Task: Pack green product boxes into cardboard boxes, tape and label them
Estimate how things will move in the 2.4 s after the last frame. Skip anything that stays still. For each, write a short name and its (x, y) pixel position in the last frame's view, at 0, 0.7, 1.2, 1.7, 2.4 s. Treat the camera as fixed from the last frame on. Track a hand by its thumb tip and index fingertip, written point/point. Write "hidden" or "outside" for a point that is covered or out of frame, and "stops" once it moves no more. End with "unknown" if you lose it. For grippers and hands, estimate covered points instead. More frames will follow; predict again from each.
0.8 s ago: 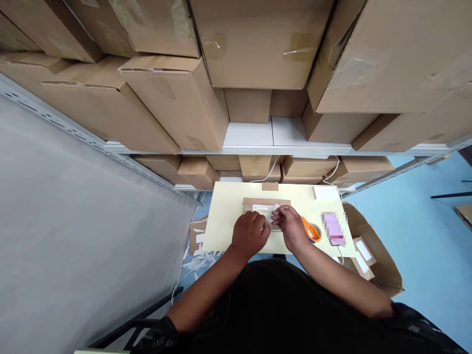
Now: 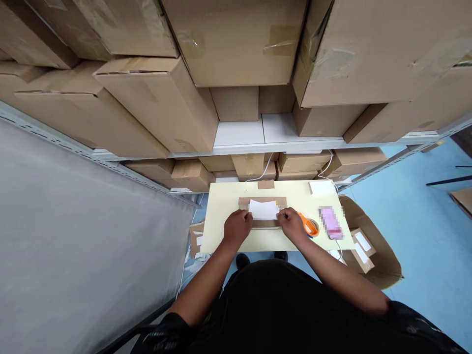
left hand: (249, 213)/(249, 221) (249, 216)/(247, 217) (244, 217)/(244, 216) (239, 236)/(240, 216) (242, 233)/(238, 219)
right hand: (279, 214)/(280, 220) (277, 215)/(278, 217) (285, 214)/(284, 214) (291, 228)/(285, 221) (286, 232)/(279, 216)

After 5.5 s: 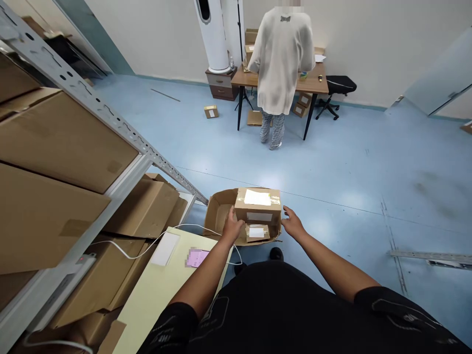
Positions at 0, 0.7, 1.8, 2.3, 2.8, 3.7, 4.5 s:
small taped cardboard box: (258, 205) (263, 223) (267, 230) (267, 230) (267, 230) hidden hidden
white shipping label: (257, 198) (260, 215) hidden hidden hidden hidden hidden
left hand: (243, 222)/(235, 207) (234, 231)/(230, 220) (220, 326)/(208, 322) outside outside outside outside
right hand: (283, 221)/(281, 207) (272, 226)/(270, 216) (227, 256)/(219, 254) (221, 318)/(212, 311) outside/(205, 352) outside outside

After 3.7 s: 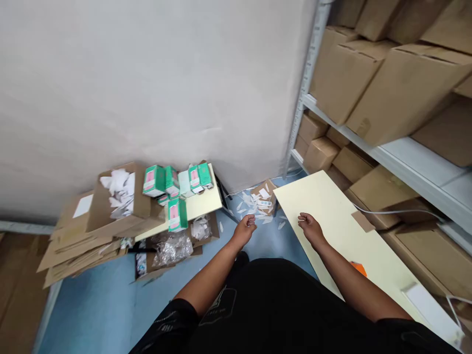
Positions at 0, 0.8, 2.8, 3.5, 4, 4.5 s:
green product box with pink picture: (177, 213) (167, 213) (164, 210) (165, 214) (170, 207) (195, 199)
left hand: (256, 225)/(256, 217) (178, 222)/(163, 216) (165, 218)/(168, 213) (166, 225)/(165, 217) (169, 221)/(171, 209) (193, 214)/(195, 197)
right hand: (300, 222)/(299, 215) (222, 209)/(224, 203) (169, 203)/(175, 206) (177, 205)/(180, 208) (182, 204)/(186, 204) (196, 202)/(200, 199)

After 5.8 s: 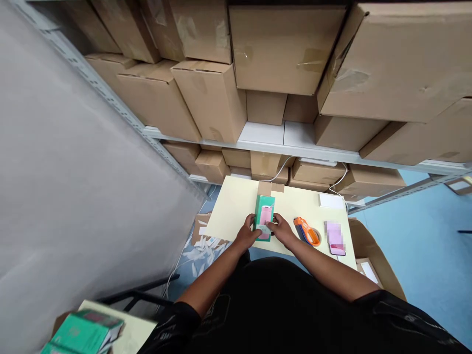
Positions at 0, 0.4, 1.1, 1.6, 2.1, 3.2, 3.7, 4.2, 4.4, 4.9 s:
green product box with pink picture: (265, 217) (258, 198) (269, 186) (269, 186) (270, 186) (272, 191) (277, 186) (284, 179) stops
mint green tumbler with shiny lid: hidden hidden hidden (268, 193) (269, 192) (270, 188) (266, 167) (262, 181) (264, 184) (269, 194)
left hand: (261, 231)/(257, 215) (256, 213)/(255, 201) (263, 200)/(261, 195) (264, 198)/(266, 183) (266, 196)/(268, 192) (266, 195)/(269, 186) (259, 173)/(264, 154) (259, 187)/(263, 171) (262, 190)/(264, 174) (260, 185)/(256, 175)
right hand: (267, 222)/(267, 217) (262, 212)/(265, 205) (269, 208)/(273, 199) (271, 205)/(274, 200) (270, 203)/(270, 191) (271, 206)/(272, 189) (275, 200)/(277, 184) (289, 195)/(298, 180) (278, 199)/(284, 183) (265, 197)/(267, 190)

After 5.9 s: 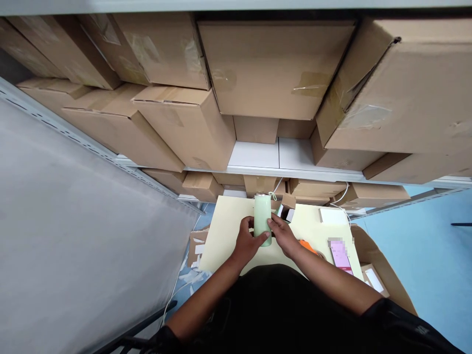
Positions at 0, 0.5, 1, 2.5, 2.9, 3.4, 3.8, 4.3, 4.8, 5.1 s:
left hand: (267, 233)/(256, 221) (263, 232)/(255, 224) (261, 232)/(252, 220) (264, 232)/(256, 221) (259, 228)/(254, 217) (258, 226)/(250, 214) (263, 228)/(256, 218) (254, 222)/(257, 222) (262, 228)/(259, 219) (261, 236)/(259, 220)

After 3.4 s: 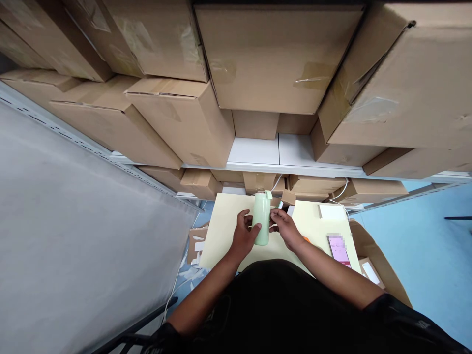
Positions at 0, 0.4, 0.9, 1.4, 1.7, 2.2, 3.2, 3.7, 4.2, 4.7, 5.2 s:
mint green tumbler with shiny lid: (261, 218) (260, 219) (264, 222) (263, 221) (261, 225) (262, 230) (295, 201) (294, 203) (286, 209) (286, 208) hidden
left hand: (259, 223)/(250, 212) (264, 225)/(256, 215) (254, 220)/(258, 219) (262, 225)/(259, 216) (262, 233)/(259, 217) (269, 238)/(263, 221) (278, 210)/(277, 205) (280, 210)/(277, 206) (283, 211)/(279, 206) (283, 198)/(284, 191) (283, 215)/(284, 211)
right hand: (270, 214)/(267, 215) (267, 218)/(268, 215) (269, 211)/(267, 217) (266, 220)/(269, 212) (271, 220)/(270, 215) (265, 232)/(265, 218) (291, 206)/(297, 193) (291, 210)/(297, 198) (286, 215)/(289, 201) stops

